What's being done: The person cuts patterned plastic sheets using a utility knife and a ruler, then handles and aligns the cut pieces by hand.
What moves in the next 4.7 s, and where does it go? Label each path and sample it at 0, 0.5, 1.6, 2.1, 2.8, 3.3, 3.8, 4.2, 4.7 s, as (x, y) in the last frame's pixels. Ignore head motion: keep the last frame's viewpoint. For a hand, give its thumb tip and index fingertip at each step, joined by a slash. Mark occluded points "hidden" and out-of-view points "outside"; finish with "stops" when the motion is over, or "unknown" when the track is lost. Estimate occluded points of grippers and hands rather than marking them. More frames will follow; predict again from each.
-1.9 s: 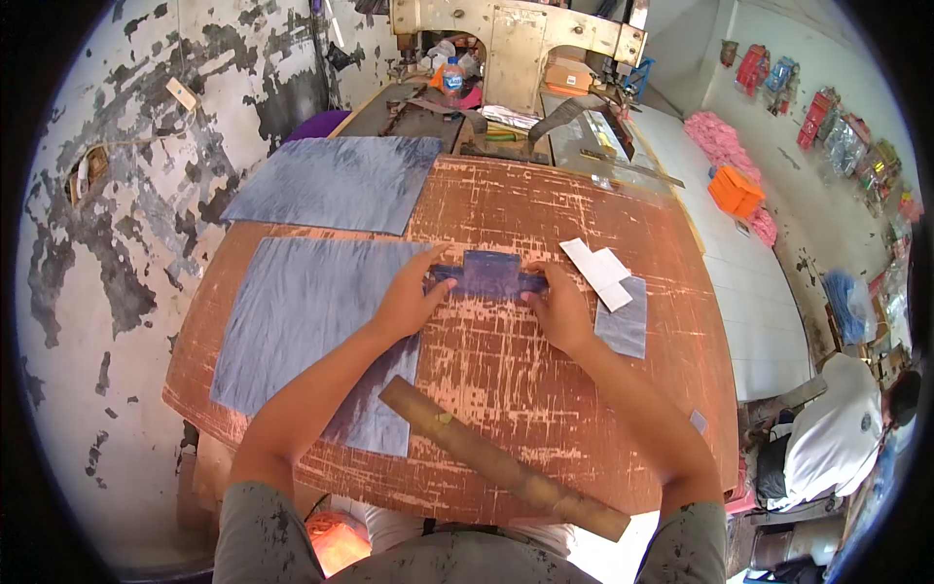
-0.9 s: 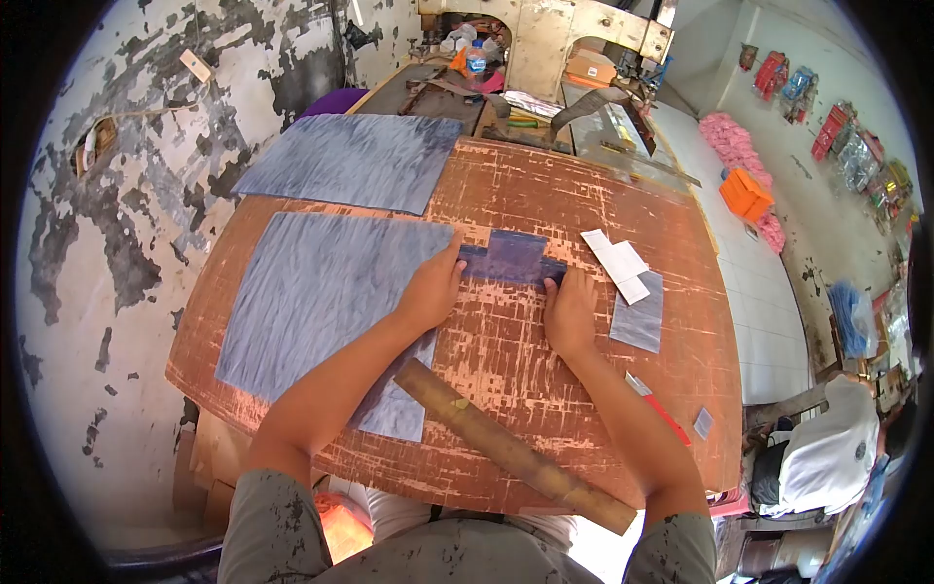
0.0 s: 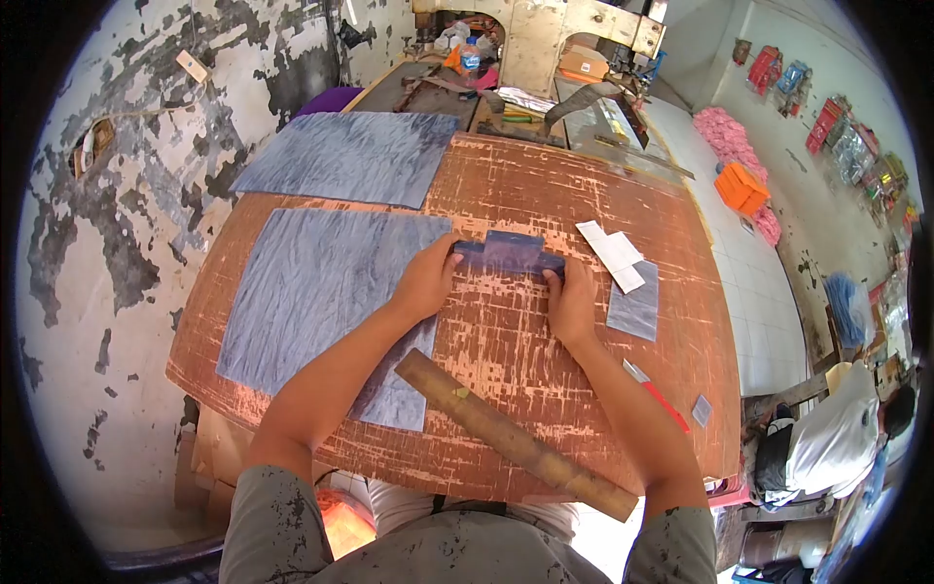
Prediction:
stack of T-shaped blue marbled plastic pieces: (511, 254) (503, 258) (501, 245) (551, 168) (559, 172) (547, 138) (544, 155) stops
left hand: (456, 256)/(459, 239) (445, 244)/(455, 227) (451, 242)/(451, 218) (429, 224)/(434, 209) (431, 224)/(440, 211) (438, 230)/(442, 212) (437, 230)/(445, 212) (457, 249)/(454, 252) (469, 272)/(463, 258)
right hand: (551, 274)/(558, 262) (557, 286)/(556, 261) (539, 267)/(537, 265) (570, 185)/(568, 190) (589, 176)/(588, 183) (576, 148)/(574, 154) (590, 152)/(596, 154) (627, 268)/(645, 258) (621, 316)/(644, 267)

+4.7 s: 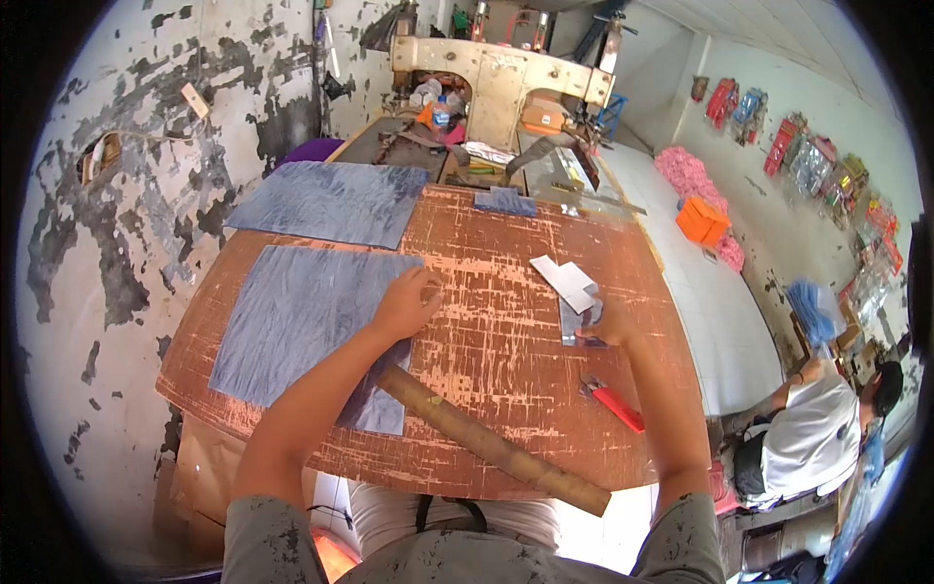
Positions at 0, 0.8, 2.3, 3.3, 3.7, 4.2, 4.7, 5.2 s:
white T-shaped paper template: (565, 282) (565, 282) (565, 282) (550, 292) (522, 332) (513, 387) stops
small rectangular blue marbled plastic sheet: (581, 318) (600, 293) (483, 382) (486, 385) (489, 391) (530, 363) stops
left hand: (439, 298)/(434, 287) (402, 428)/(397, 406) (460, 383)/(462, 349) (437, 441)/(433, 388) (476, 448)/(473, 406) (480, 430)/(487, 403) (493, 411)/(501, 373) (488, 412)/(497, 371)
right hand: (577, 335)/(595, 292) (602, 300)/(613, 284) (559, 329)/(567, 314) (562, 316)/(567, 294) (537, 375)/(538, 346) (524, 444)/(520, 417) (503, 442)/(502, 409) (534, 420)/(546, 391)

